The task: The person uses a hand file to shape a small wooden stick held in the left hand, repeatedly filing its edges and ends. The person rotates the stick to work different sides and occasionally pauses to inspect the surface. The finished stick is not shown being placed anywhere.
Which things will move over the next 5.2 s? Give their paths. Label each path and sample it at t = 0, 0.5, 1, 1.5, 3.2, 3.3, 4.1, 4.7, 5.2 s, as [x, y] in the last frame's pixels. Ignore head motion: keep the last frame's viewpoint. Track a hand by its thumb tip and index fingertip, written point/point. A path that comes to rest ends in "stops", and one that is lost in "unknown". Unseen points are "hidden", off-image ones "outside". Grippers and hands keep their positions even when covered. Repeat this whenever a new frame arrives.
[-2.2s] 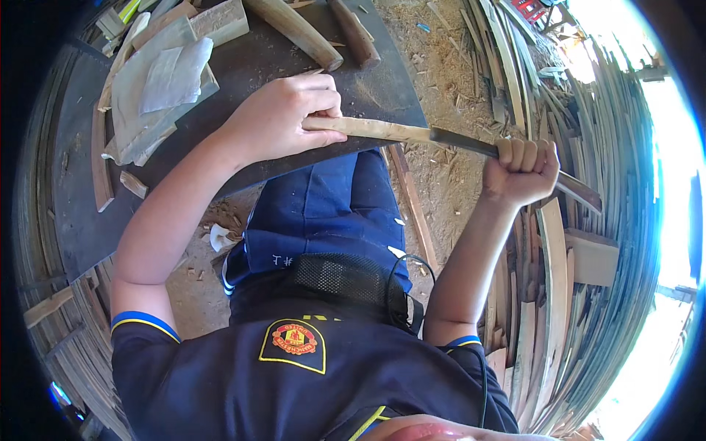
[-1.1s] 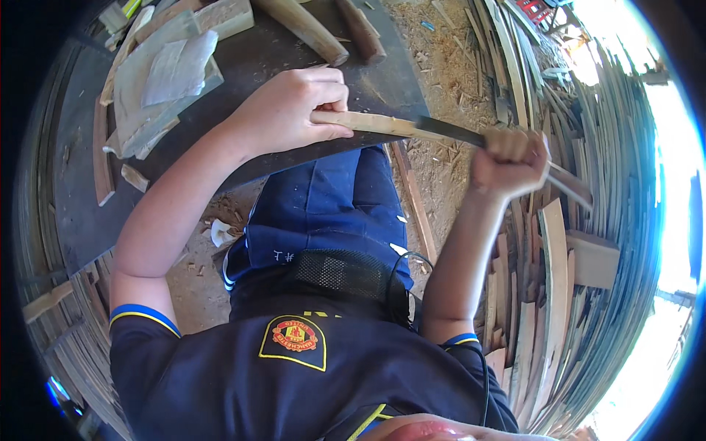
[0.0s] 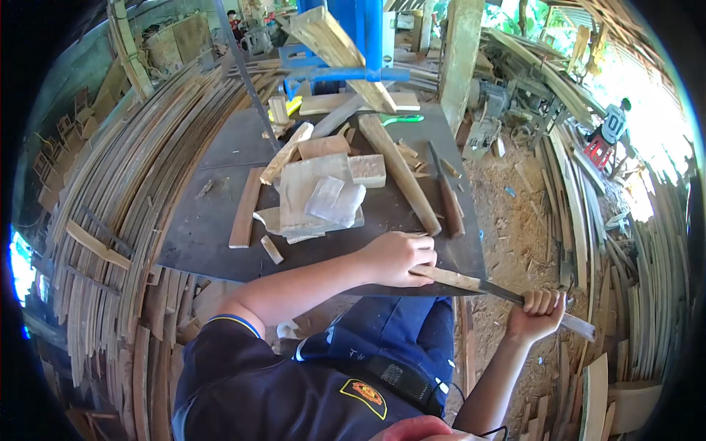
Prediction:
long dark metal file with wooden handle: [538, 309] [525, 302] [517, 285] [516, 281] [517, 282] [520, 280] [527, 302] [552, 302] [548, 301]
left hand: [427, 283]/[425, 266] [447, 281]/[453, 273] [463, 281]/[457, 276] [462, 278]/[454, 272] [438, 281]/[422, 261] [435, 281]/[421, 259] [430, 281]/[424, 266] [429, 279]/[422, 265] [428, 277]/[416, 261]
right hand: [563, 292]/[548, 314] [541, 283]/[525, 297] [520, 259]/[507, 277] [519, 255]/[507, 275] [533, 259]/[521, 282] [533, 255]/[521, 278] [553, 289]/[540, 309] [577, 289]/[564, 310] [575, 290]/[561, 310]

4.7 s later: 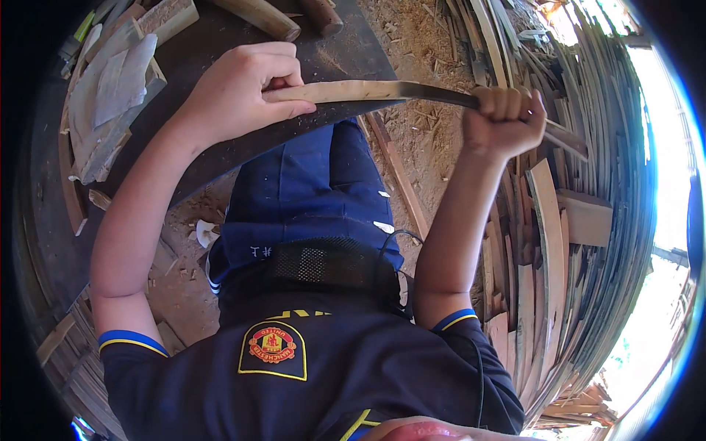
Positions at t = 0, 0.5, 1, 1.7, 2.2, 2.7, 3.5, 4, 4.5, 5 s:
pale wooden stick: [309, 93] [304, 91] [301, 91] [309, 93] [306, 92] [293, 94] [283, 98] [312, 97] [322, 94] [331, 92]
long dark metal file with wooden handle: [502, 108] [494, 105] [495, 106] [497, 116] [460, 105] [464, 106] [472, 107] [485, 115] [502, 114] [497, 107]
left hand: [305, 106]/[286, 92] [301, 105]/[274, 90] [298, 105]/[276, 90] [305, 112]/[280, 96] [303, 111]/[282, 96] [308, 111]/[283, 92] [273, 115]/[248, 101] [291, 118]/[296, 89] stops
right hand: [535, 94]/[521, 120] [531, 95]/[516, 118] [529, 94]/[516, 121] [511, 93]/[494, 115] [474, 80]/[457, 106] [482, 82]/[465, 107] [496, 85]/[482, 110] [508, 93]/[491, 118] [531, 98]/[517, 121] [531, 93]/[520, 118]

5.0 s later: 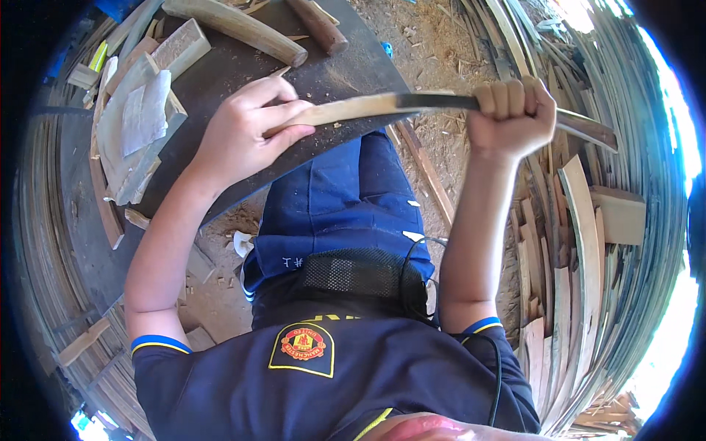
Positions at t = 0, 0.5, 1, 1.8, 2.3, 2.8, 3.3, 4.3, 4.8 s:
long dark metal file with wooden handle: [512, 107] [543, 106] [552, 99] [533, 91] [524, 90] [521, 89] [524, 95] [530, 96] [521, 88]
right hand: [544, 87]/[536, 115] [573, 92]/[563, 117] [585, 88]/[575, 115] [562, 69]/[553, 98] [551, 69]/[545, 97] [547, 69]/[540, 98] [549, 76]/[543, 105] [557, 83]/[550, 108] [548, 75]/[544, 103]

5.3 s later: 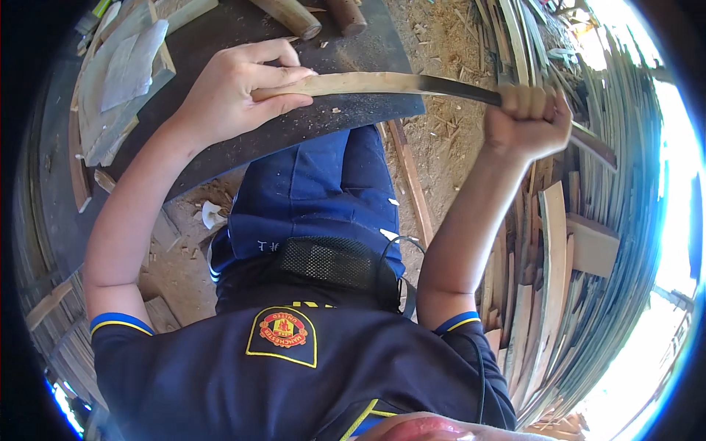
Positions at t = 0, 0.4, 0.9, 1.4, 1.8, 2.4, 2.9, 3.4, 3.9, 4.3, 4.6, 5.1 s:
pale wooden stick: [349, 83] [351, 80] [357, 82] [351, 80] [353, 79] [311, 84] [324, 75] [313, 79] [329, 76] stops
long dark metal file with wooden handle: [527, 107] [515, 92] [506, 88] [501, 87] [500, 81] [476, 97] [455, 92] [452, 95] [451, 95] [454, 93] [458, 95] [451, 94]
left hand: [300, 102]/[313, 75] [298, 101]/[311, 74] [308, 101]/[320, 75] [309, 100]/[318, 74] [314, 101]/[320, 75] [330, 92]/[330, 66] [346, 83]/[344, 61] [338, 72]/[334, 62] [333, 68]/[326, 63] [337, 66]/[329, 63] stops
right hand: [554, 96]/[546, 124] [549, 78]/[539, 108] [539, 72]/[532, 104] [533, 67]/[525, 102] [528, 61]/[522, 93] [504, 77]/[490, 106] [481, 70]/[469, 97] [479, 70]/[466, 96] [496, 79]/[472, 96] [502, 82]/[475, 97] [502, 83]/[476, 96] [493, 80]/[471, 97]

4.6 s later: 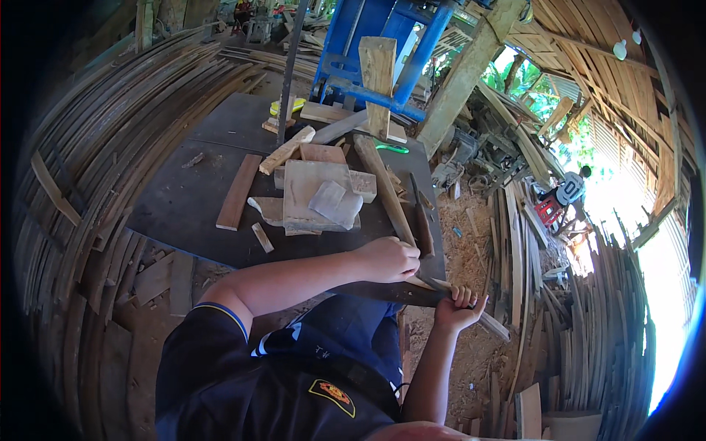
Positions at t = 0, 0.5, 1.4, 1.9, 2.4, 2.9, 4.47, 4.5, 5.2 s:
pale wooden stick: [406, 276] [404, 274] [407, 273] [407, 273] [406, 286] [404, 289] [412, 291] stops
long dark metal file with wooden handle: [464, 302] [460, 301] [461, 301] [461, 303] [472, 308] [477, 307] [495, 317] [498, 321] [497, 294]
left hand: [411, 274]/[406, 269] [409, 273]/[406, 270] [395, 252]/[391, 248] [322, 254]/[311, 252] [380, 293]/[387, 276] stops
right hand: [491, 294]/[475, 302] [486, 293]/[472, 303] [486, 291]/[473, 303] [485, 293]/[472, 300] [498, 298]/[487, 311] [505, 290]/[492, 308] [510, 300]/[500, 315] [515, 305]/[506, 319] [495, 265]/[492, 269]

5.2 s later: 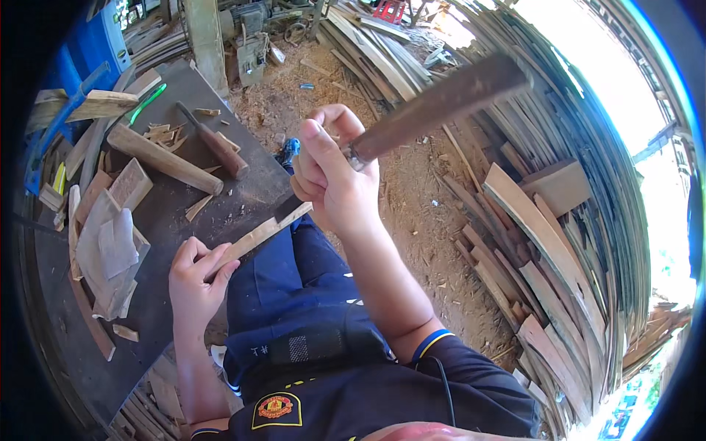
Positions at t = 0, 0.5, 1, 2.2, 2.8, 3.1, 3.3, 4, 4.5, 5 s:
long dark metal file with wooden handle: [347, 160] [358, 157] [360, 152] [372, 132] [373, 139] [383, 137] [372, 137] [391, 140] stops
left hand: [238, 264]/[228, 243] [240, 263]/[231, 242] [239, 264]/[230, 243] [252, 260]/[241, 244] stops
right hand: [306, 127]/[312, 132] [366, 121]/[353, 163] [393, 126]/[347, 140] [396, 112]/[362, 133] [396, 119]/[365, 134] [399, 115]/[365, 131] [398, 119]/[365, 141] [421, 121]/[388, 136] [408, 118]/[376, 139] [408, 123]/[374, 135]

